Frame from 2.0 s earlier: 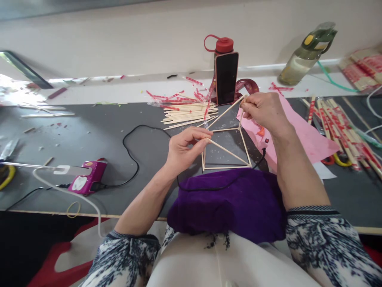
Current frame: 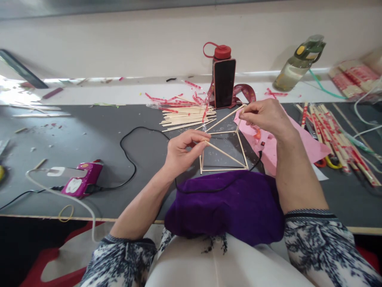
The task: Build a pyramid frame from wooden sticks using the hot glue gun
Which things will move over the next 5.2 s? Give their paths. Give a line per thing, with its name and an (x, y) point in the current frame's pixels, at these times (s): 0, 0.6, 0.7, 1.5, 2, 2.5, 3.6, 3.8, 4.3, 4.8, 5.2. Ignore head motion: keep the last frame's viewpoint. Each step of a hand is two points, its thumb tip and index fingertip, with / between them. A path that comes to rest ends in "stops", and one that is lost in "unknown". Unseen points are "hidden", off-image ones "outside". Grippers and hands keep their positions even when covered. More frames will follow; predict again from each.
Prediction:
right hand: (241, 116)/(240, 118) (239, 113)/(237, 119) (237, 114)/(235, 119) (241, 112)/(239, 117) (240, 112)/(236, 104) (239, 110)/(236, 105) (241, 110)/(237, 100) (240, 109)/(237, 102) (241, 105)/(239, 103) stops

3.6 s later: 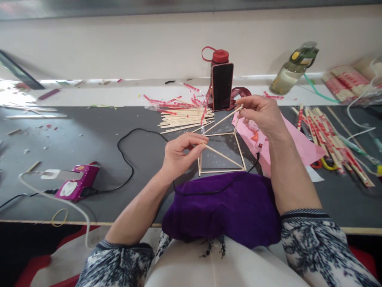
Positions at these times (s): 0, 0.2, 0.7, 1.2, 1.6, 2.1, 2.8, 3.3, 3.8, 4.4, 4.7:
wooden stick: (223, 120) (221, 121) (219, 121) (219, 121) (219, 122) (220, 119) (215, 127) stops
right hand: (238, 112)/(235, 103) (238, 112)/(235, 105) (239, 108)/(237, 106) (239, 107)/(236, 106) (239, 108)/(237, 108) (242, 105)/(236, 101) (246, 98)/(240, 104) (251, 110)/(245, 110) (217, 178)/(214, 181) (204, 174)/(204, 171) (203, 174)/(203, 171)

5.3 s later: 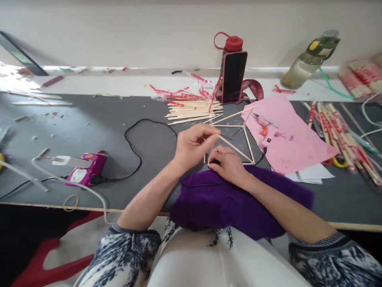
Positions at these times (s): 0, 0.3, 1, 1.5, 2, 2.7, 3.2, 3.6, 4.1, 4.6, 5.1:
wooden stick: (236, 149) (236, 150) (243, 151) (244, 150) (245, 150) (239, 156) (229, 151) (228, 151) (230, 150) stops
left hand: (218, 138)/(219, 136) (218, 138)/(219, 138) (217, 138)/(219, 136) (218, 139)/(219, 138) (219, 141)/(220, 140) (219, 143)/(220, 141) (219, 147)/(219, 140) (218, 147)/(218, 143) (219, 148)/(221, 140) stops
right hand: (210, 165)/(210, 165) (210, 165)/(211, 165) (225, 189)/(221, 177) (240, 195)/(230, 189) (251, 159)/(242, 154) (251, 157)/(244, 152) (223, 148)/(219, 148) (225, 148)/(221, 148) stops

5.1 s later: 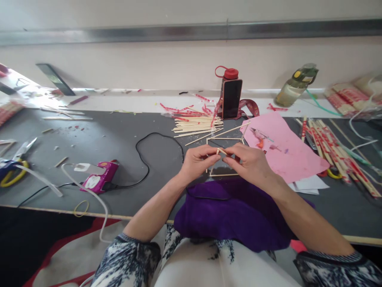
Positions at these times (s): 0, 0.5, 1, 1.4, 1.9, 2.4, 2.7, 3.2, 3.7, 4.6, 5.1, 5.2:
pink hot glue gun: (263, 139) (262, 141) (269, 138) (317, 128) (298, 147) (270, 164) (266, 164) (264, 162) stops
right hand: (225, 159)/(222, 155) (266, 145)/(271, 155) (271, 145)/(272, 152) (301, 142)/(304, 144) (294, 168)/(291, 152) (264, 182)/(259, 180) (261, 182)/(259, 186) (259, 180)/(256, 183) (258, 179)/(257, 186) (258, 179)/(257, 187) (257, 179)/(258, 186) (257, 178)/(255, 182)

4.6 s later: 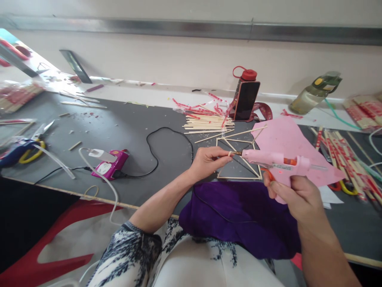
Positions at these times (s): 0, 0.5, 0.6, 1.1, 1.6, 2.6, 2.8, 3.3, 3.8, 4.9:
pink hot glue gun: (281, 167) (281, 166) (282, 166) (282, 165) (281, 166) (284, 160) (285, 159) (286, 156) stops
wooden stick: (243, 159) (243, 159) (243, 159) (243, 159) (243, 159) (243, 159) (243, 159) (237, 148) (245, 153) (247, 156)
right hand: (272, 184)/(271, 192) (272, 184)/(271, 191) (272, 183)/(269, 187) (273, 184)/(269, 187) (272, 184)/(267, 184) unknown

